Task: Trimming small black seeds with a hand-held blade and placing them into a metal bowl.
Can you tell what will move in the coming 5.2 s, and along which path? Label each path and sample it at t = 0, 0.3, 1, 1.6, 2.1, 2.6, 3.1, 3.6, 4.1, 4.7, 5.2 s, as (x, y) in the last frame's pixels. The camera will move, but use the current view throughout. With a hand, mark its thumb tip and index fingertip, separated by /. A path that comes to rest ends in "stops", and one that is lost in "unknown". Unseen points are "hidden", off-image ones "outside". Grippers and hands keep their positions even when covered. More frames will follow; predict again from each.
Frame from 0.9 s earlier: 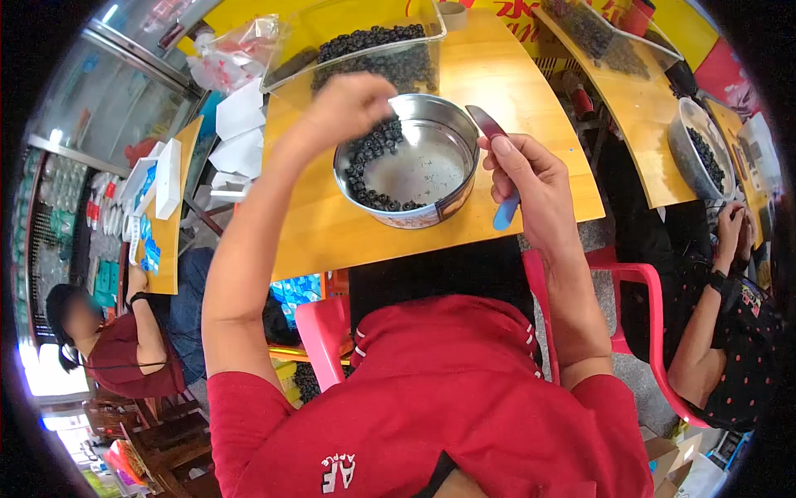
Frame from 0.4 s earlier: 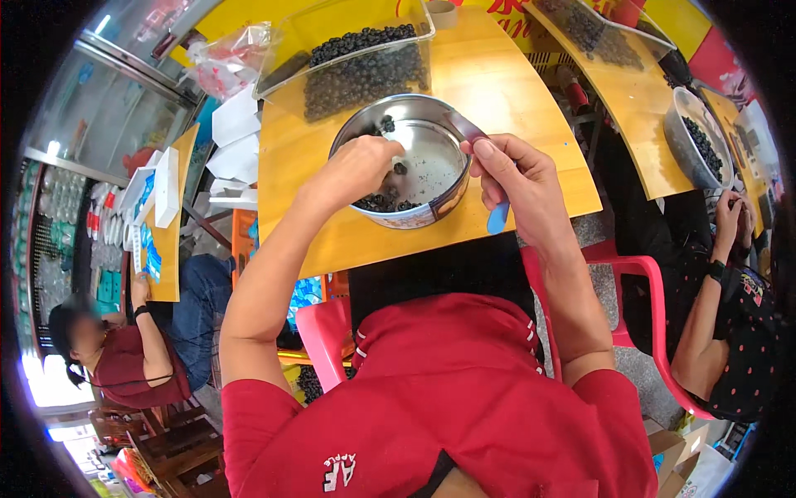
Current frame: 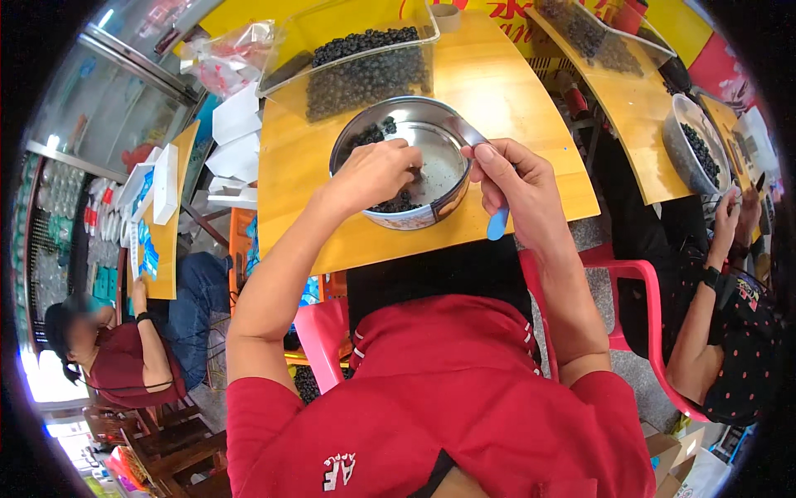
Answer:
small knife with blue handle: (493, 172) (493, 169) (486, 176) (476, 188) (467, 186) (462, 185) (459, 190) (465, 184) (463, 193) (481, 177) (494, 178)
small black seed: (414, 172) (452, 157) (452, 155) (445, 171) (430, 176) (436, 174) (429, 176) (438, 175) (441, 182) hidden hidden
small black seed: hidden hidden hidden hidden hidden hidden hidden hidden hidden (377, 179) (403, 167)
left hand: (406, 175)/(412, 164) (446, 173)/(451, 153) (451, 174)/(450, 154) (445, 183)/(443, 160) (427, 188)/(431, 171) (428, 188)/(434, 170) (428, 189)/(429, 174) (434, 192)/(434, 170) (437, 199)/(438, 178) (312, 21)/outside (394, 179)/(393, 168)
right hand: (484, 150)/(466, 154) (476, 150)/(468, 147) (467, 165)/(462, 157) (461, 170)/(457, 168) (464, 172)/(447, 151) (454, 178)/(435, 154) (443, 184)/(429, 156) (447, 166)/(440, 154) (449, 175)/(440, 163) (474, 153)/(457, 148) (483, 153)/(466, 149)

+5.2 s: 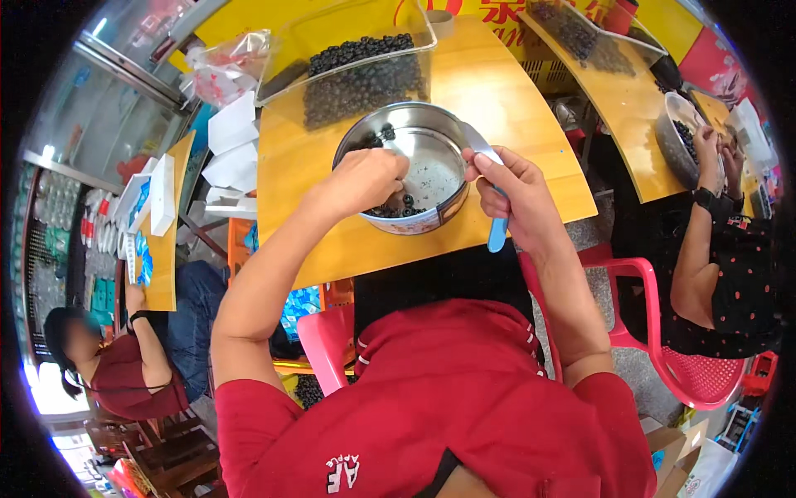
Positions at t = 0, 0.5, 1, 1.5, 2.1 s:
small knife with blue handle: (496, 183) (479, 182) (474, 186) (471, 188) (463, 190)
small black seed: (407, 173) (444, 158) (431, 170) (427, 168) (423, 172)
left hand: (396, 186)/(394, 174) (442, 173)/(439, 139) (440, 183)/(440, 155) (435, 178)/(433, 156) (429, 179)/(436, 163)
right hand: (485, 159)/(468, 154) (462, 153)/(452, 150) (454, 160)/(449, 156) (451, 163)/(448, 155) (460, 166)/(442, 144)

